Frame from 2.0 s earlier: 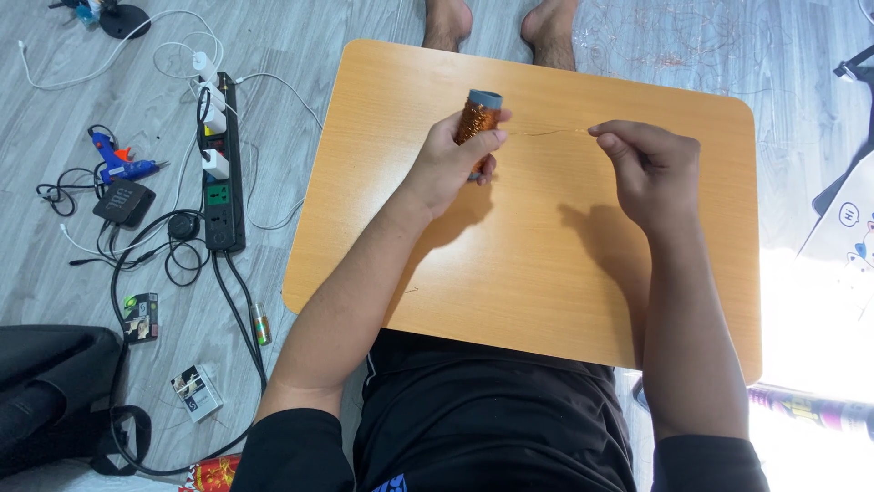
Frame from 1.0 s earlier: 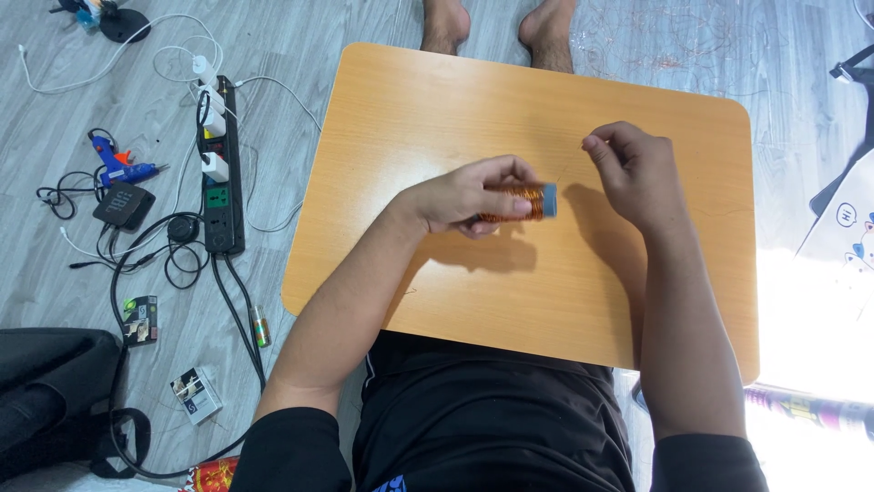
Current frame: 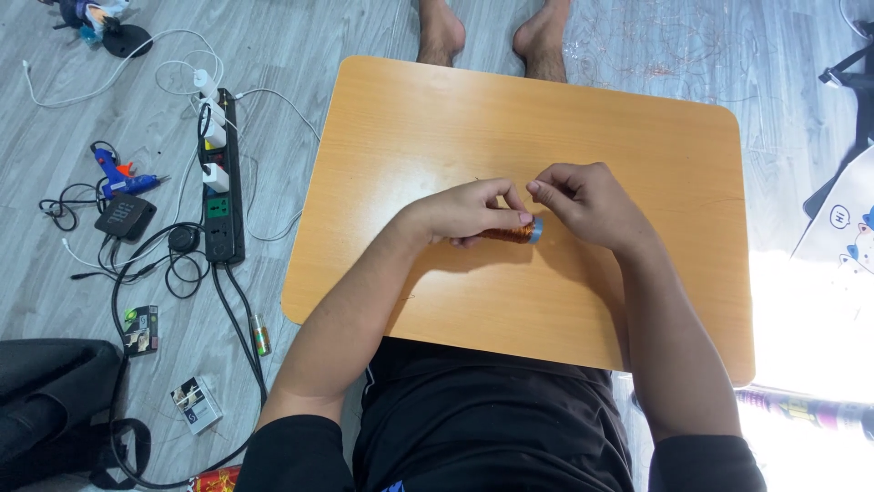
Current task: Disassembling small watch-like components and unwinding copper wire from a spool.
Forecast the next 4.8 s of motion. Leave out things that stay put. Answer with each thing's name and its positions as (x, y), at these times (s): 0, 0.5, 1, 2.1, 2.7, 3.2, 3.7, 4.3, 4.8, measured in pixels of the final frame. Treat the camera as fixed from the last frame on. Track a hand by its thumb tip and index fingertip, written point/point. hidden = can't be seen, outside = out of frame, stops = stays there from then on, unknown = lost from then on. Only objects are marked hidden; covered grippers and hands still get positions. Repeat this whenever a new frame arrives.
spool of copper wire: (508, 230) (493, 151) (507, 214) (504, 155) (460, 146) (474, 150) (488, 112) (524, 170) (532, 166)
loose tangle of copper wire: hidden (521, 177) hidden hidden (620, 157) (642, 140) (645, 140) (653, 140) (634, 141)
left hand: (526, 219)/(519, 216) (488, 127)/(495, 127) (522, 198)/(498, 201) (507, 144)/(518, 125) (441, 116)/(491, 120) (461, 109)/(502, 125) (468, 114)/(459, 94) (522, 182)/(532, 149) (499, 177)/(500, 153)
right hand: (533, 186)/(533, 199) (528, 177)/(523, 199) (521, 181)/(524, 191) (563, 149)/(579, 178) (535, 174)/(528, 186) (556, 154)/(554, 177) (537, 167)/(538, 187) (564, 156)/(550, 165) (567, 151)/(575, 168)

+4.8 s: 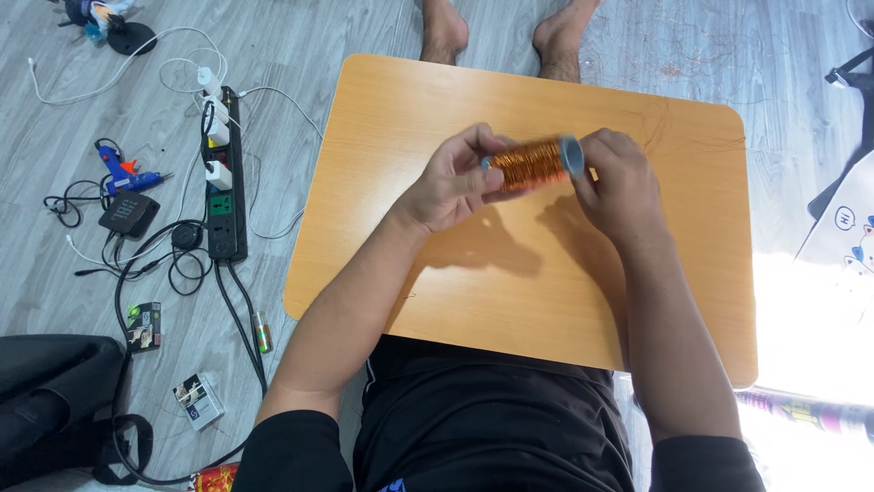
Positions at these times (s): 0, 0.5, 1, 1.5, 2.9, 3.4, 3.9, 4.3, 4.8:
spool of copper wire: (533, 164) (514, 137) (499, 182) (413, 167) (479, 168) (484, 181) (465, 123) stops
loose tangle of copper wire: (635, 139) (586, 158) (576, 163) (589, 151) (577, 151) (584, 141) (579, 132) (578, 124) (575, 126)
left hand: (500, 174)/(500, 151) (495, 160)/(515, 112) (485, 173)/(510, 162) (422, 136)/(430, 134) (502, 189)/(491, 158) (484, 187)/(498, 138) (451, 110)/(465, 94) (443, 105)/(462, 86) (442, 104)/(464, 84)
right hand: (568, 149)/(575, 166) (555, 161)/(560, 153) (553, 169)/(553, 161) (563, 170)/(557, 169) (578, 148)/(569, 147) (542, 155)/(541, 160) (584, 136)/(581, 138) (592, 126)/(579, 133) (589, 127)/(577, 134)

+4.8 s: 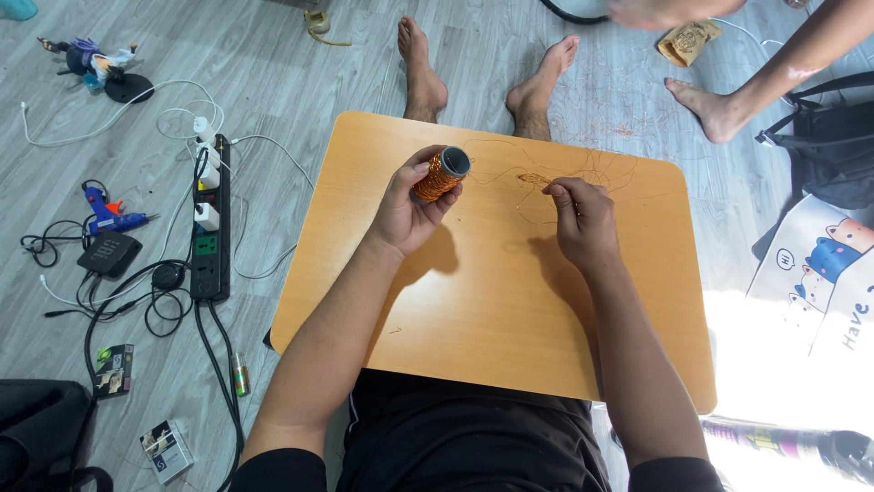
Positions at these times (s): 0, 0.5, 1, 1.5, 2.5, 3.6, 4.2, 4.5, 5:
spool of copper wire: (441, 175) (442, 175) (442, 172) (429, 151) (445, 159) stops
left hand: (425, 162)/(445, 145) (427, 163)/(441, 145) (427, 157)/(437, 146) (421, 149)/(422, 129) (446, 163)/(446, 127) (442, 157)/(429, 129) (423, 148)/(424, 141) (426, 150)/(422, 128) (433, 153)/(420, 119)

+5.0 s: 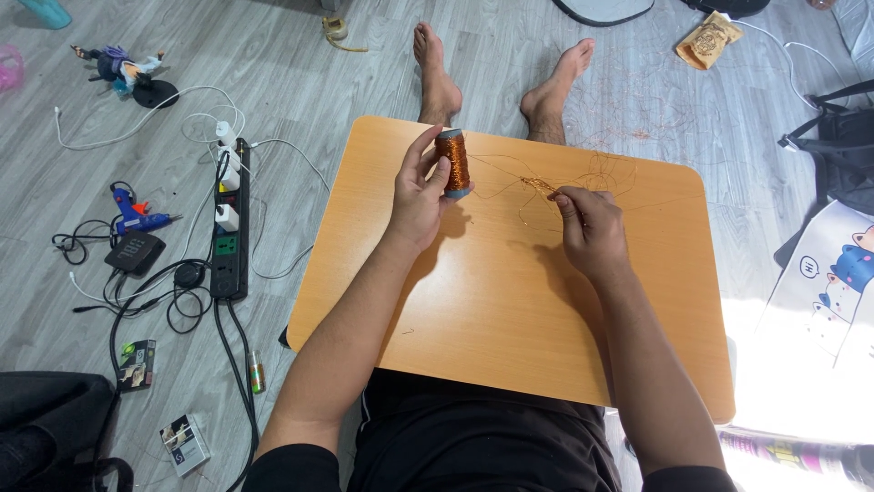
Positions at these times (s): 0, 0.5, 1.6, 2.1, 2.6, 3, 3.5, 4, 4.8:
spool of copper wire: (453, 164) (448, 156) (457, 173) (486, 211) (492, 232) (484, 205) (474, 195) (483, 210) (457, 169)
loose tangle of copper wire: (546, 187) (545, 187) (566, 180) (569, 193) (568, 184) (570, 183) (591, 174) (616, 171) (588, 181)
left hand: (448, 158)/(436, 125) (434, 149)/(429, 125) (454, 164)/(462, 141) (496, 212)/(508, 187) (507, 243)/(520, 213) (496, 201)/(502, 183) (474, 178)/(495, 169) (494, 200)/(503, 186) (465, 163)/(464, 145)
right hand: (561, 196)/(553, 198) (560, 198)/(552, 199) (587, 192)/(568, 178) (523, 219)/(508, 211) (539, 204)/(533, 202) (570, 193)/(564, 195) (618, 172)/(603, 176) (656, 169)/(640, 170) (593, 182)/(582, 184)

